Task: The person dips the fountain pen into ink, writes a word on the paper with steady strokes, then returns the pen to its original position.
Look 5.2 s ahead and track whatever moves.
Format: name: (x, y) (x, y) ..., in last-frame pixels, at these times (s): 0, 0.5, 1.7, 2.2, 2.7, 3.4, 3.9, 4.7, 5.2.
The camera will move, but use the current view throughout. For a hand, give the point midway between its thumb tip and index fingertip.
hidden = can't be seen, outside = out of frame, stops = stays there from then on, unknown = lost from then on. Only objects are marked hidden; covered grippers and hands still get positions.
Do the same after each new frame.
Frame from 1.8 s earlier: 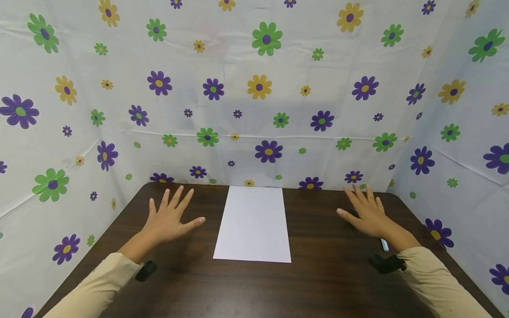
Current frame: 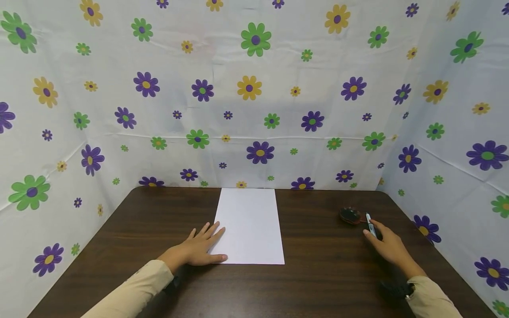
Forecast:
light blue pen: (371, 229) (374, 230) (366, 229) (365, 231) (379, 216) (386, 219) (382, 220) (367, 214) (363, 212)
right hand: (371, 227) (369, 225) (371, 228) (371, 230) (377, 217) (377, 217) (371, 218) (360, 219) (356, 218)

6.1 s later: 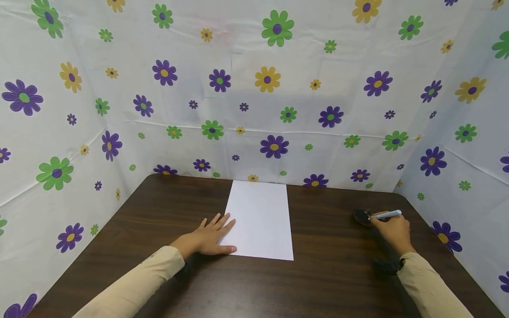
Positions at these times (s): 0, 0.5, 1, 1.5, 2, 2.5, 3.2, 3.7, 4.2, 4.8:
light blue pen: (386, 215) (380, 213) (381, 212) (382, 213) (357, 203) (308, 197) (269, 197) (263, 197) (260, 197) (258, 197)
right hand: (376, 219) (370, 218) (371, 218) (372, 216) (345, 204) (297, 198) (260, 201) (254, 202) stops

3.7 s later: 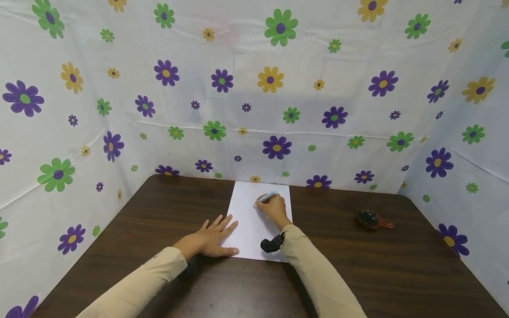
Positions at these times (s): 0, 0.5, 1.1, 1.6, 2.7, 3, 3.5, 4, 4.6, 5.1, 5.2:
light blue pen: (266, 199) (262, 198) (261, 198) (265, 199) (281, 199) (280, 198) (275, 195) (274, 196) (275, 198) stops
right hand: (256, 203) (254, 203) (253, 204) (259, 204) (276, 205) (275, 204) (267, 199) (268, 199) (267, 202) (265, 206) (265, 206)

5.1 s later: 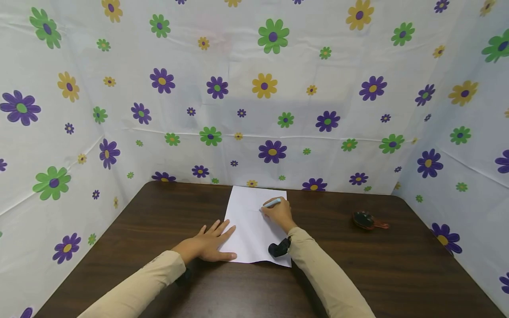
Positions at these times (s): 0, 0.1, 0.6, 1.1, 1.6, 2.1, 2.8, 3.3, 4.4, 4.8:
light blue pen: (270, 205) (271, 204) (271, 204) (270, 204) (269, 206) (266, 212) (260, 216) (271, 206) stops
right hand: (262, 209) (262, 209) (263, 209) (262, 209) (261, 212) (256, 217) (252, 222) (262, 212) (265, 216) (267, 219)

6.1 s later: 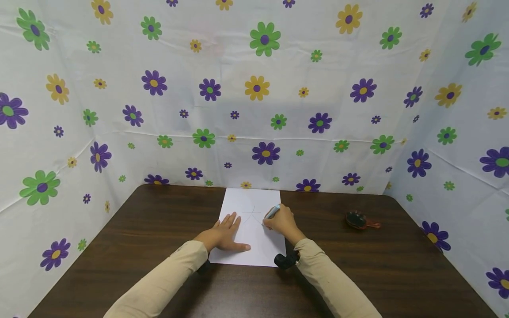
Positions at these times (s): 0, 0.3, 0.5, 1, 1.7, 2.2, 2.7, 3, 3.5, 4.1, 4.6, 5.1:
light blue pen: (271, 214) (271, 214) (270, 214) (273, 206) (299, 199) (323, 207) (354, 218) (369, 224) (374, 228) (379, 233) stops
right hand: (266, 224) (266, 224) (266, 224) (264, 213) (288, 200) (312, 204) (344, 212) (360, 218) (380, 218) (386, 226) (385, 230) (382, 230)

